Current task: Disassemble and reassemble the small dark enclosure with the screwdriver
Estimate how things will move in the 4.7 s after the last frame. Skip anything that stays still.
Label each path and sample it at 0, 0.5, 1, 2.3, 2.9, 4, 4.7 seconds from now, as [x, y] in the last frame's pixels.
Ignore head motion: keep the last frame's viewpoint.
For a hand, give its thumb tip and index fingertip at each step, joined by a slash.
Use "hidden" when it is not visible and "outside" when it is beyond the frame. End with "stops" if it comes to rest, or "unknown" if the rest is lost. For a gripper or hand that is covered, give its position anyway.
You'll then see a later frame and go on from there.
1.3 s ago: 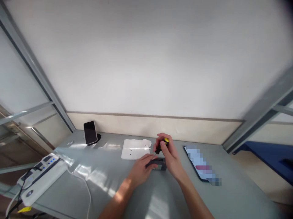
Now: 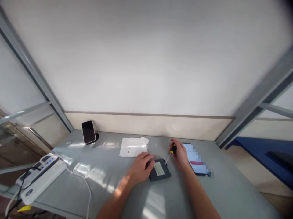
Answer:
small dark enclosure: [160, 170] [160, 169] [155, 162] [152, 167] stops
black and yellow screwdriver: [172, 151] [175, 152] [169, 148] [144, 150] [150, 145] stops
left hand: [155, 164]/[157, 158] [159, 182]/[161, 163] [153, 160]/[154, 162] [126, 144]/[129, 147] [134, 149]/[136, 148] stops
right hand: [172, 139]/[171, 141] [175, 140]/[174, 142] [171, 140]/[170, 140] [151, 147]/[147, 145] [159, 141]/[155, 140] stops

